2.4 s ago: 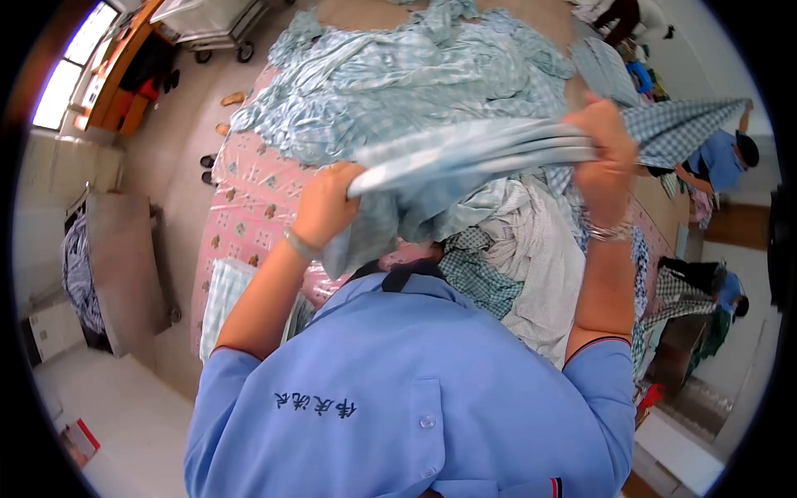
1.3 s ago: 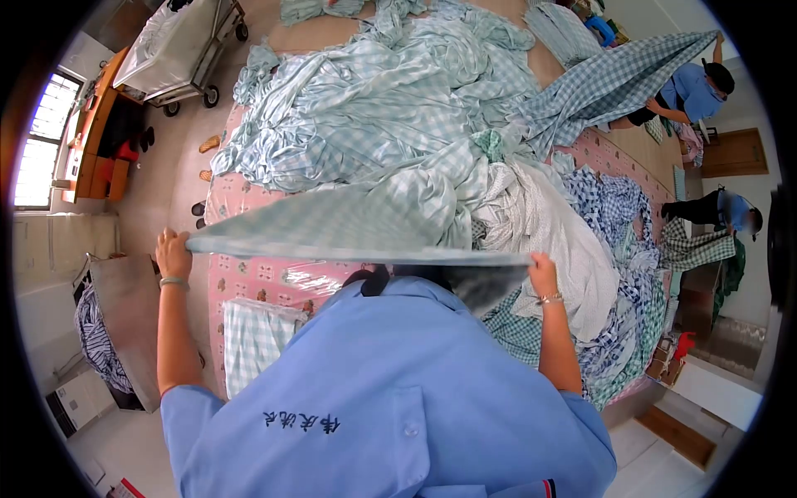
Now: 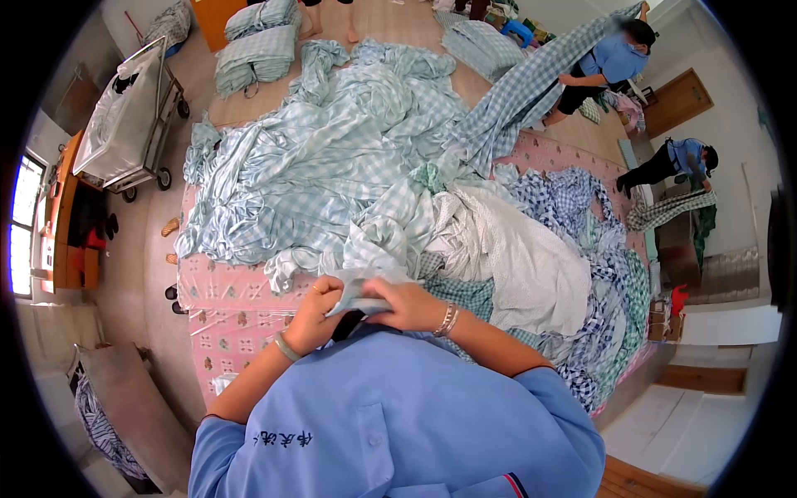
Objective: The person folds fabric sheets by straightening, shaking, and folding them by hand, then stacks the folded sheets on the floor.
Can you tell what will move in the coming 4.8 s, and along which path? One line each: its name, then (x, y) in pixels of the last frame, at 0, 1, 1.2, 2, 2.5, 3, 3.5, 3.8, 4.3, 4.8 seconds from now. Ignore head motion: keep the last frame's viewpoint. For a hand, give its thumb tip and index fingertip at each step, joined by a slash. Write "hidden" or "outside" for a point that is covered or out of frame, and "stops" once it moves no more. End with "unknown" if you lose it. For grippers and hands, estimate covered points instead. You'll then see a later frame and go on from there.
pale green and white checked sheet: (371, 264) (373, 288) (380, 296) (416, 292) (431, 300) (415, 296) (344, 281) (325, 284) (311, 307) (321, 317)
left hand: (347, 307)/(354, 297) (280, 352)/(292, 346) (287, 362)/(302, 357) (326, 337)/(335, 332) (315, 307)/(326, 302) (317, 292)/(325, 283) (327, 312)/(330, 309) (320, 300)/(316, 298) (292, 257)/(293, 260) (313, 300)/(317, 294)
right hand: (375, 317)/(373, 298) (502, 296)/(496, 291) (498, 303)/(493, 298) (534, 282)/(531, 269) (357, 332)/(339, 309) (336, 313)/(334, 297) (327, 344)/(324, 339) (325, 348)/(324, 343) (320, 302)/(313, 297) (320, 298)/(317, 283)

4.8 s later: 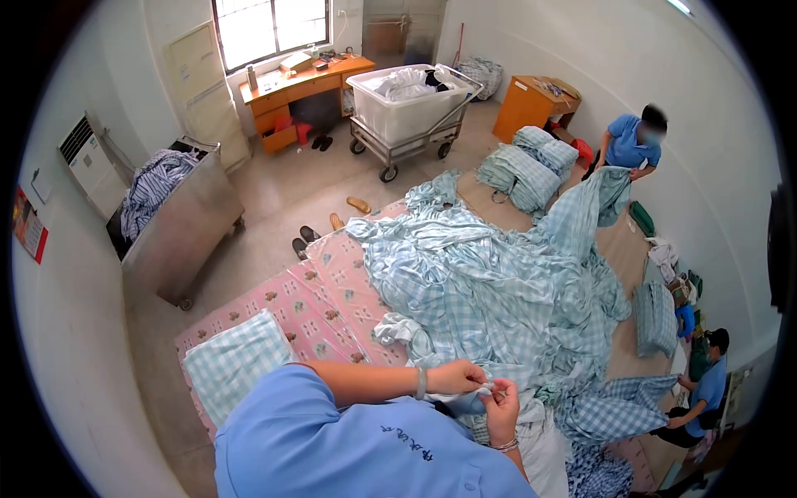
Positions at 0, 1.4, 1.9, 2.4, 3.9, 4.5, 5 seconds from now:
pale green and white checked sheet: (471, 401) (522, 410) (481, 421) (683, 470) (499, 307) (523, 286) (523, 264)
left hand: (480, 388)/(484, 387) (389, 326)/(386, 322) (387, 362)/(386, 361) unknown
right hand: (486, 392)/(494, 383) (663, 496)/(668, 490) outside unknown

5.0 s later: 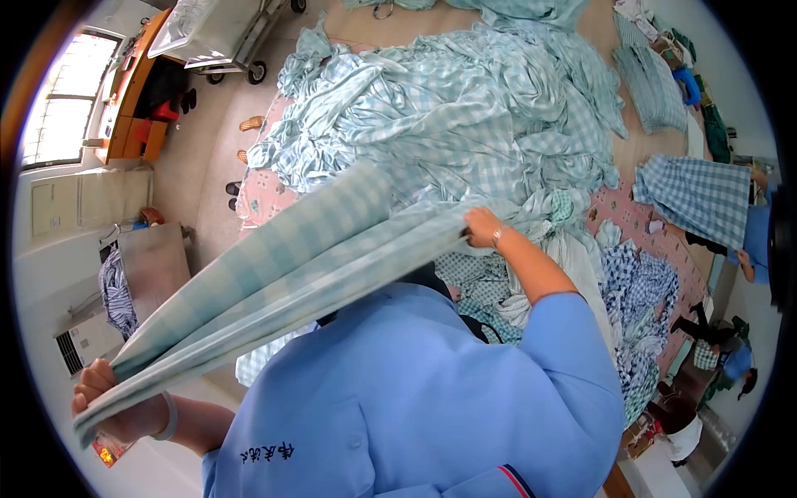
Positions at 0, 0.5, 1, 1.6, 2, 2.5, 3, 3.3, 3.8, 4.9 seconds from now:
pale green and white checked sheet: (326, 251) (255, 264) (179, 262) (189, 235) (113, 123) (229, 181) (209, 198) (73, 184) (221, 186) (318, 153)
left hand: (82, 401)/(98, 403) (56, 322)/(54, 308) unknown
right hand: (471, 240)/(469, 229) (496, 212)/(498, 211) (335, 283)/(340, 279) (416, 183)/(421, 180) unknown

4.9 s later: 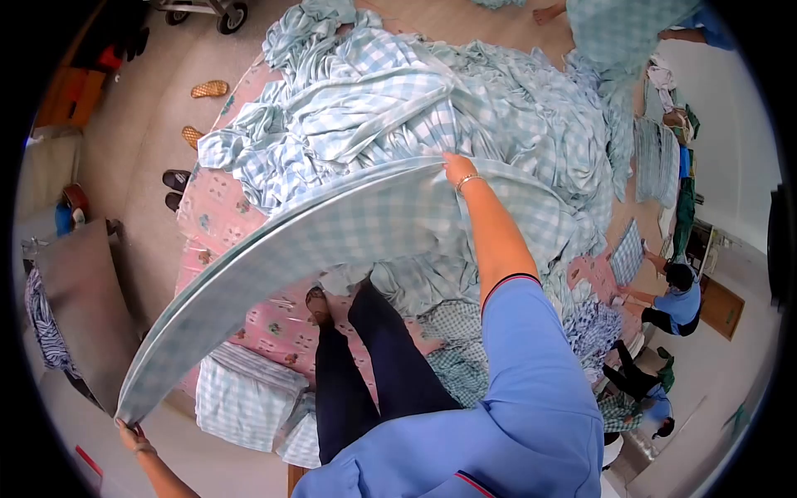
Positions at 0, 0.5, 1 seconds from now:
pale green and white checked sheet: (355, 222) (363, 224) (320, 395)
left hand: (113, 415)/(120, 414) (186, 362)/(185, 352) (296, 379)/(308, 373)
right hand: (444, 164)/(445, 156) (448, 185)/(451, 184) (304, 488)/(300, 482)

